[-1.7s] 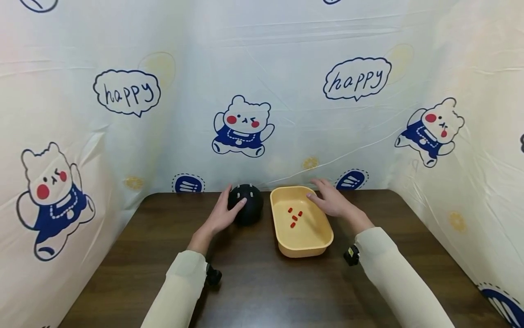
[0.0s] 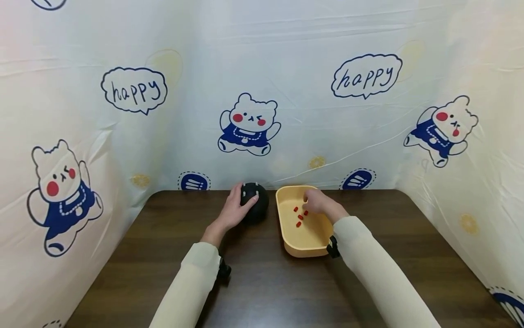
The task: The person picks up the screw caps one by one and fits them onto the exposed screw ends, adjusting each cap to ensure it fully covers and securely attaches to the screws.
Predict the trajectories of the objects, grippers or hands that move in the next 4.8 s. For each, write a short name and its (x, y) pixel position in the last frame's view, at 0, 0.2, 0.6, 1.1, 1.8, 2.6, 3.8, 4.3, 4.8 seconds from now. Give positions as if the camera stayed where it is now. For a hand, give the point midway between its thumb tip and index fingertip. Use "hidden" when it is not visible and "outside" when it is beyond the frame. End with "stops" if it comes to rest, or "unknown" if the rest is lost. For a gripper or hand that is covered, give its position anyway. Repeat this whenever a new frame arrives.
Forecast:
small red screw cap: (305, 213) (305, 213) (305, 213) (305, 213) (304, 212) (301, 214) (293, 207) (290, 204) (281, 193)
right hand: (297, 206) (299, 210) (295, 212) (294, 208) (292, 211) (291, 213) (286, 205) (283, 200) (274, 192)

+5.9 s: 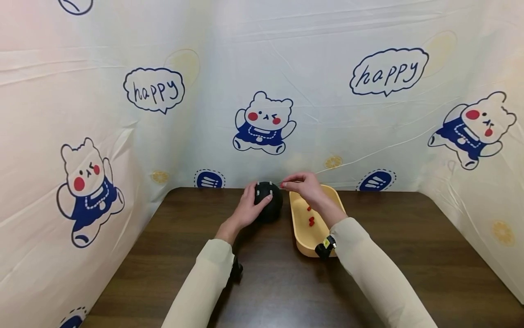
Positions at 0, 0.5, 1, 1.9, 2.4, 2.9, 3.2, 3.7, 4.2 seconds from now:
small red screw cap: (281, 187) (272, 183) (269, 180) (262, 180) (259, 183) stops
right hand: (275, 183) (267, 180) (261, 177) (255, 178) (251, 179) (250, 181) (250, 182) (253, 183) (265, 186)

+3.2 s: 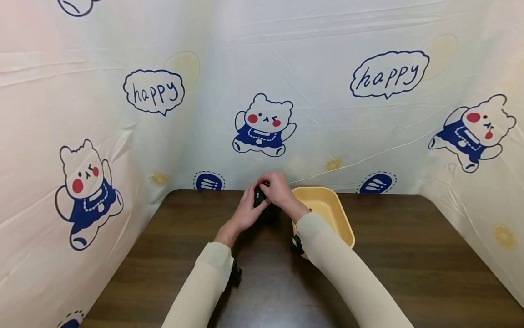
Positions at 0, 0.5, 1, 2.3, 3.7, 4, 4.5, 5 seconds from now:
right hand: (250, 184) (252, 185) (265, 188) (294, 200) (304, 221) (301, 222) (299, 219) (298, 219)

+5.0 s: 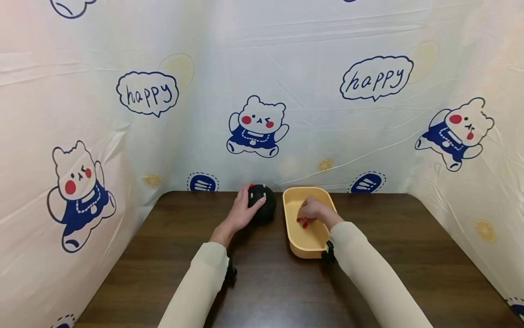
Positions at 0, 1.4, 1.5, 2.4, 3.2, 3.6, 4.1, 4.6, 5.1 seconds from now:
small red screw cap: (301, 220) (291, 205) (290, 204) (274, 188) (260, 186) (257, 187) (254, 188) stops
right hand: (292, 218) (285, 204) (284, 202) (267, 188) (253, 184) (250, 186) (245, 188) (244, 190) (242, 195)

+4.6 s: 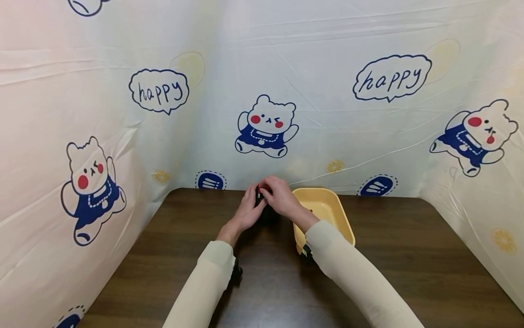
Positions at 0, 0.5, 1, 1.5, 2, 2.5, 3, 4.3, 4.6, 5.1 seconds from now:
right hand: (251, 189) (250, 194) (250, 194) (260, 193) (277, 193) (288, 195) (294, 196) (301, 209) stops

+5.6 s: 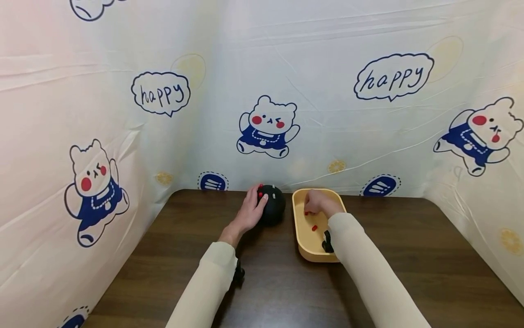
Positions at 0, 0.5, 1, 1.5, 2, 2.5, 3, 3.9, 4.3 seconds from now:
small red screw cap: (309, 213) (307, 213) (302, 210) (300, 207) (299, 201) (293, 194) (283, 190) (274, 184) (273, 185)
right hand: (300, 212) (298, 211) (295, 208) (293, 205) (292, 199) (285, 193) (276, 188) (267, 181) (266, 182)

